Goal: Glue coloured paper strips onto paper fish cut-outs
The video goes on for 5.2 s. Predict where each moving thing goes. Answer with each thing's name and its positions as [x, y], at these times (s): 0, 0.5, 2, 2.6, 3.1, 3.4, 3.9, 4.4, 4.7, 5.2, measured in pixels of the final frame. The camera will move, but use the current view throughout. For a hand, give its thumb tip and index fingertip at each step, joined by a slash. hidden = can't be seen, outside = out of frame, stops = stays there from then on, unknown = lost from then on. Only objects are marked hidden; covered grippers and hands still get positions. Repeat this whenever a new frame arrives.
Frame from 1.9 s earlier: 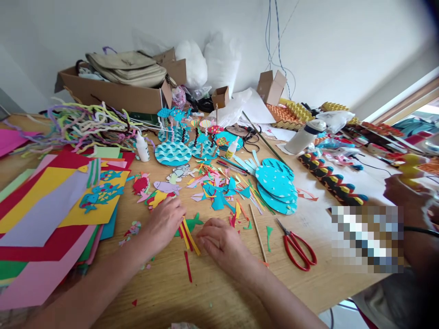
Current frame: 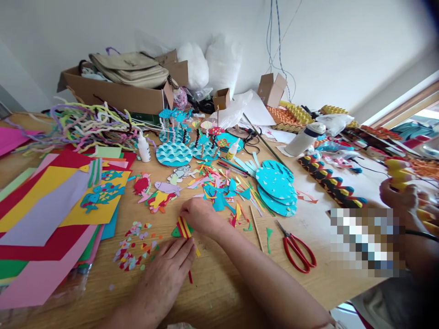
yellow paper strip: [182, 229] [182, 229] [182, 229] [184, 233] [190, 238] stops
yellow paper strip: [189, 232] [190, 235] [190, 235] [190, 235] [190, 235] [190, 235] [190, 235] [191, 240] [191, 240] [196, 240]
left hand: [182, 257]/[196, 248] [181, 258]/[196, 248] [175, 261]/[195, 249] [175, 260]/[195, 248] [175, 260]/[196, 249] [174, 259]/[195, 248] [167, 234]/[188, 223] [171, 228]/[190, 223] [171, 227]/[188, 225] [172, 237]/[185, 239]
right hand: [185, 214]/[184, 217] [189, 218]/[188, 222] [188, 221]/[187, 225] [184, 221]/[182, 223] [186, 218]/[185, 220] [189, 212]/[187, 216] [196, 228]/[191, 235] [196, 232]/[191, 241] [196, 235]/[192, 242] [188, 250]/[185, 249]

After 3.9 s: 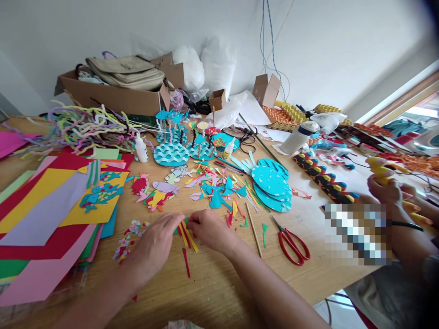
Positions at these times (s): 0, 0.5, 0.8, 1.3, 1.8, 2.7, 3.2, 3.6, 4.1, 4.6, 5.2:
red paper strip: [186, 262] [186, 262] [186, 262] [184, 268] [191, 265] [187, 262] [188, 243] [186, 230] [186, 229] [181, 228] [180, 229]
left hand: [165, 231]/[185, 220] [169, 225]/[187, 221] [168, 225]/[185, 222] [169, 234]/[183, 236] [182, 243]/[191, 240] [185, 254]/[185, 255] [190, 235]/[187, 241] [192, 216]/[187, 224] [197, 214]/[190, 222] [187, 214]/[185, 218] [183, 214]/[183, 220]
right hand: [193, 225]/[189, 232] [194, 230]/[189, 238] [193, 232]/[190, 239] [186, 246]/[183, 246] [196, 243]/[194, 247] [189, 250]/[187, 255] [193, 250]/[192, 256] [202, 242]/[198, 242] [201, 231]/[195, 234] [195, 227]/[189, 232] [191, 230]/[187, 234]

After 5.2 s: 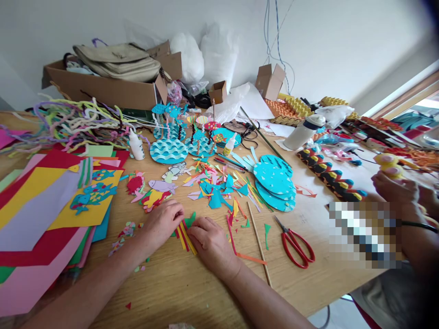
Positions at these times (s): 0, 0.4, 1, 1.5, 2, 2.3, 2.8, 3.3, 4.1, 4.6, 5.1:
yellow paper strip: [188, 239] [188, 239] [188, 239] [188, 239] [188, 239] [188, 239] [182, 229] [182, 229] [182, 228] [182, 228] [187, 238]
left hand: [181, 215]/[181, 221] [180, 214]/[180, 221] [180, 214]/[179, 221] [180, 213]/[181, 221] [178, 213]/[181, 219] [174, 242]/[189, 237] [178, 249]/[192, 241] [177, 249]/[192, 242] [173, 250]/[190, 239] stops
right hand: [189, 232]/[185, 236] [189, 233]/[187, 237] [189, 234]/[186, 236] [190, 239]/[186, 243] [204, 231]/[199, 238] [195, 221]/[191, 227] [185, 216]/[186, 221] [185, 218]/[185, 222] [186, 215]/[186, 218] [184, 215]/[185, 218] [183, 210]/[181, 212]

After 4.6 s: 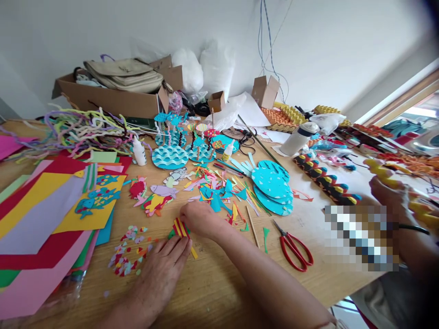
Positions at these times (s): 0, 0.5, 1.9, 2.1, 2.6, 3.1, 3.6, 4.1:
yellow paper strip: [184, 231] [188, 240] stops
left hand: [171, 254]/[190, 244] [173, 253]/[190, 244] [170, 228]/[187, 222] [170, 230]/[188, 224] [170, 229]/[187, 224] [170, 229]/[187, 224] [169, 229]/[186, 224] [169, 231]/[187, 229]
right hand: [185, 219]/[186, 222] [184, 214]/[182, 216] [190, 235]/[183, 231] [197, 248]/[189, 241] [193, 243]/[185, 236] [192, 243]/[183, 236] [194, 249]/[185, 243] [234, 249]/[223, 245]

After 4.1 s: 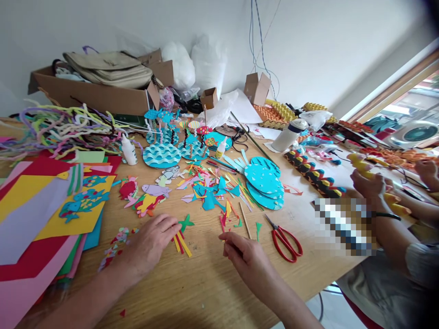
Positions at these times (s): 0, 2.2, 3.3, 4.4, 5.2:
glue bottle with yellow label: [221, 148] [234, 145] [210, 202] [192, 214] [186, 220]
right hand: [227, 245]/[217, 241] [227, 156]/[230, 154] [204, 209]/[211, 199] [187, 223]/[191, 217] [180, 226]/[184, 224]

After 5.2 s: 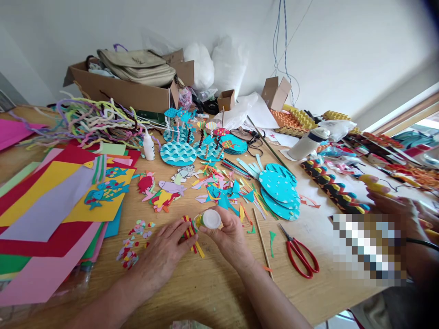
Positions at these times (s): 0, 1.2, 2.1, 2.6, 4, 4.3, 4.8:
right hand: [199, 225]/[202, 225] [199, 223]/[204, 215] [195, 222]/[201, 219] [196, 219]/[202, 216] [194, 219]/[199, 220] [194, 220]/[199, 219] [197, 226]/[204, 226]

